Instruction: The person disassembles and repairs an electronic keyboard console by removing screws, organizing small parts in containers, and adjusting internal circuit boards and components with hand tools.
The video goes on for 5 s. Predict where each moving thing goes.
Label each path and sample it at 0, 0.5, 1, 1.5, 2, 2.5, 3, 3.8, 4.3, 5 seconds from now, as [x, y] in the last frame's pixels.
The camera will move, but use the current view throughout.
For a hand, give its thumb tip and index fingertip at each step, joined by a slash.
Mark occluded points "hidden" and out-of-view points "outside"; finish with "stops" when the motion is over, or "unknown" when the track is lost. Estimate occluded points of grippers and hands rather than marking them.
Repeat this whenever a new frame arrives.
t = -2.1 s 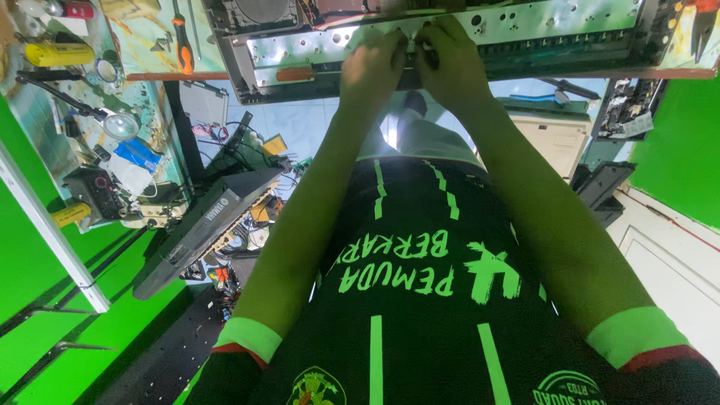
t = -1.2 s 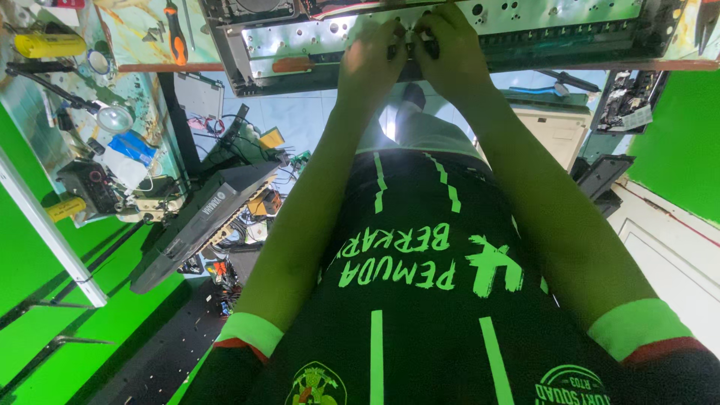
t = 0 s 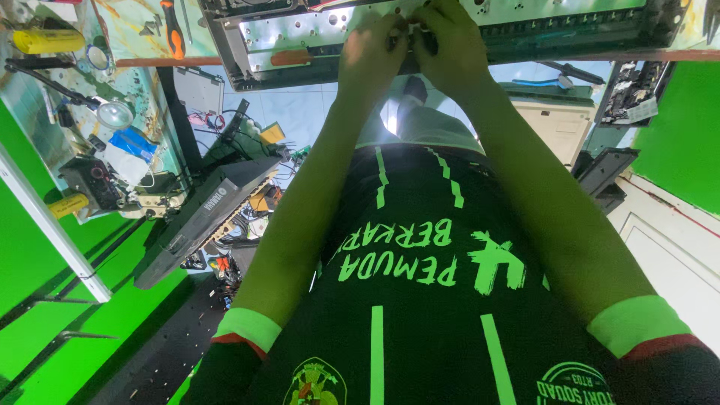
left hand: [408, 33]/[404, 14] [410, 33]/[403, 16] [401, 35]/[397, 19] [400, 24]/[399, 8] [402, 27]/[401, 12] outside/[369, 13] outside [389, 22]/[385, 15] [404, 6]/[390, 14] outside
right hand: [419, 35]/[416, 19] [421, 40]/[421, 26] [417, 41]/[420, 21] [418, 27]/[418, 22] [419, 27]/[419, 19] [426, 29]/[424, 10] [381, 74]/[381, 54] [431, 22]/[433, 11] [425, 7]/[425, 4] [429, 1]/[427, 2]

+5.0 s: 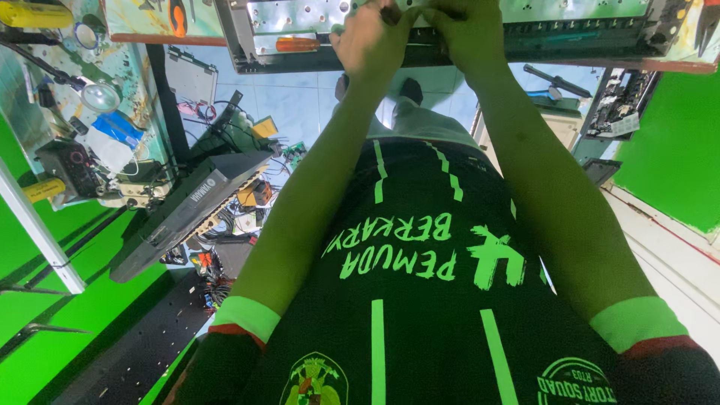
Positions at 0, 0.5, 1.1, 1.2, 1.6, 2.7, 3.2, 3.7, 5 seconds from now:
left hand: [418, 5]/[389, 5] outside [425, 14]/outside [426, 8]/outside [424, 12]/outside [420, 14]/[412, 2] [415, 21]/outside [421, 21]/[409, 3] [379, 45]/[380, 27]
right hand: [430, 11]/[428, 12] [430, 11]/[427, 13] [430, 13]/[429, 8] [429, 12]/[429, 7] [426, 12]/[427, 8] [427, 13]/[430, 5] [439, 29]/[437, 16] [427, 26]/[432, 21] [428, 48]/[430, 37]

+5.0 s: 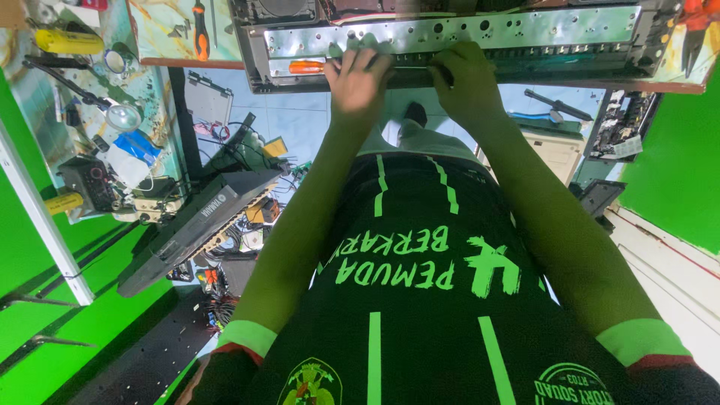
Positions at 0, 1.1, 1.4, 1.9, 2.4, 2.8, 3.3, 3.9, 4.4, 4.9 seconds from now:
orange-handled screwdriver: [316, 68] [392, 20] [544, 106] [538, 78] [540, 68] [537, 73] [536, 69] [457, 80] [514, 55] [511, 49]
left hand: [387, 73]/[388, 57] [412, 66]/[422, 53] [439, 71]/[443, 61] [417, 43]/[413, 22] [422, 37]/[413, 18] [421, 43]/[416, 28] [425, 37]/[416, 23] [431, 29]/[418, 16] stops
right hand: [433, 75]/[435, 66] [427, 78]/[422, 66] [435, 66]/[432, 49] [435, 41]/[435, 29] [431, 44]/[430, 33] [434, 46]/[432, 36] [432, 44]/[431, 34] [423, 40]/[422, 36] [427, 33]/[425, 28] [429, 32]/[426, 24]

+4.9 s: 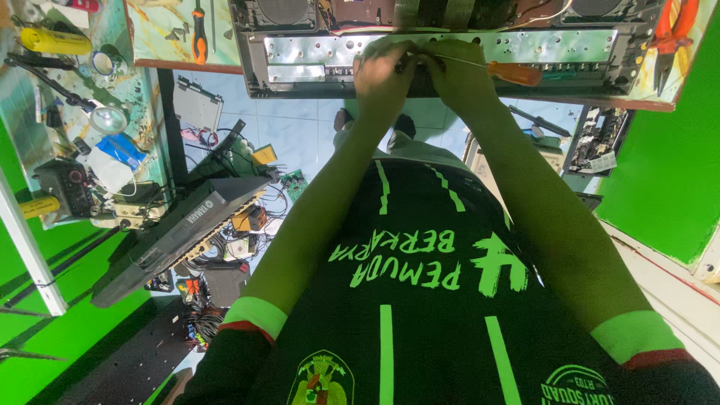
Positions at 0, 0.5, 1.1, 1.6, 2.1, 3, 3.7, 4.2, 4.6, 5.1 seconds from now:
orange-handled screwdriver: [497, 70] [470, 68] [445, 74] [431, 66] [431, 51] [432, 30] [424, 31] [420, 36] [422, 40] [427, 38]
left hand: [424, 51]/[413, 32] [418, 53]/[411, 38] [434, 80]/[438, 59] [407, 76]/[421, 59] [420, 74]/[431, 25] [410, 54]/[429, 22] [400, 52]/[408, 24] [396, 58]/[417, 24] [408, 55]/[423, 39] [419, 57]/[429, 24]
right hand: [420, 51]/[417, 43] [412, 58]/[410, 45] [410, 67]/[406, 52] [443, 71]/[440, 48] [421, 63]/[433, 38] [416, 46]/[425, 24] [409, 54]/[417, 16] [409, 59]/[418, 17] [403, 44]/[426, 36] [406, 41]/[436, 28]

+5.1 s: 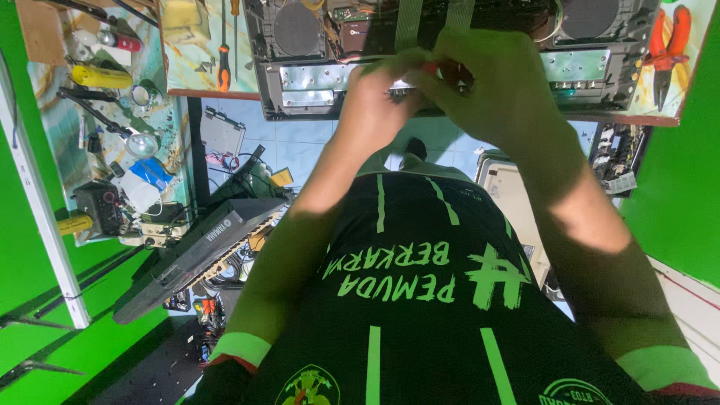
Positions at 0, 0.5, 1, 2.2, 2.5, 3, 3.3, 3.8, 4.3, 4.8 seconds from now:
orange-handled screwdriver: [430, 70] [432, 76] [428, 74] [439, 77] [446, 51] [433, 57] [425, 60] [431, 65] [433, 56] [434, 80]
left hand: [424, 86]/[431, 57] [425, 89]/[439, 70] [415, 94]/[427, 68] [421, 85]/[442, 56] [427, 85]/[427, 46] [411, 72]/[422, 52] [415, 77]/[427, 50] [410, 84]/[426, 64] [421, 79]/[438, 53] [424, 94]/[434, 78]
right hand: [409, 73]/[437, 61] [437, 83]/[428, 62] [418, 85]/[429, 71] [431, 87]/[421, 61] [432, 58]/[442, 51] [428, 75]/[420, 54] [429, 65]/[428, 55] [423, 77]/[430, 67] [416, 79]/[423, 52] [442, 101]/[437, 66]

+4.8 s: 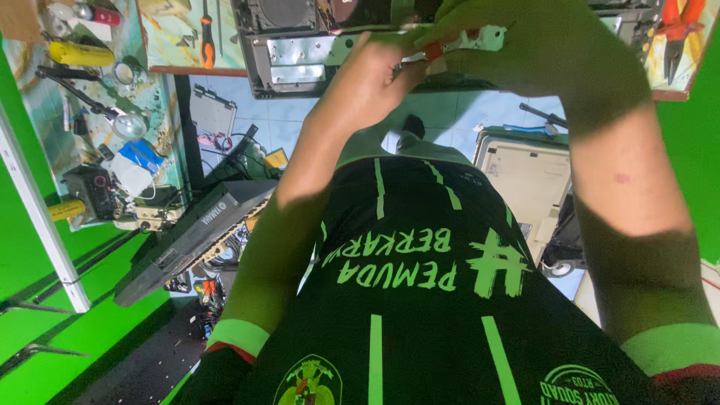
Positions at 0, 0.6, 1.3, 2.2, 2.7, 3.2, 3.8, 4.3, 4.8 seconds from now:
orange-handled screwdriver: [432, 52] [433, 35] [378, 8] [361, 71] [369, 70] [363, 66] [360, 70] [410, 46] [510, 66]
left hand: [421, 67]/[432, 50] [410, 63]/[420, 53] [384, 25]/[392, 10] [369, 81]/[376, 85] [377, 81]/[384, 81] [372, 81]/[381, 81] [368, 78]/[376, 77] [409, 71]/[418, 48] [427, 87]/[416, 47]
right hand: [440, 75]/[436, 36] [429, 46]/[438, 31] [452, 31]/[449, 28] [416, 58]/[419, 51] [417, 66]/[420, 55] [407, 58]/[417, 42] [407, 61]/[414, 47] [412, 108]/[407, 99] [430, 80]/[426, 74]

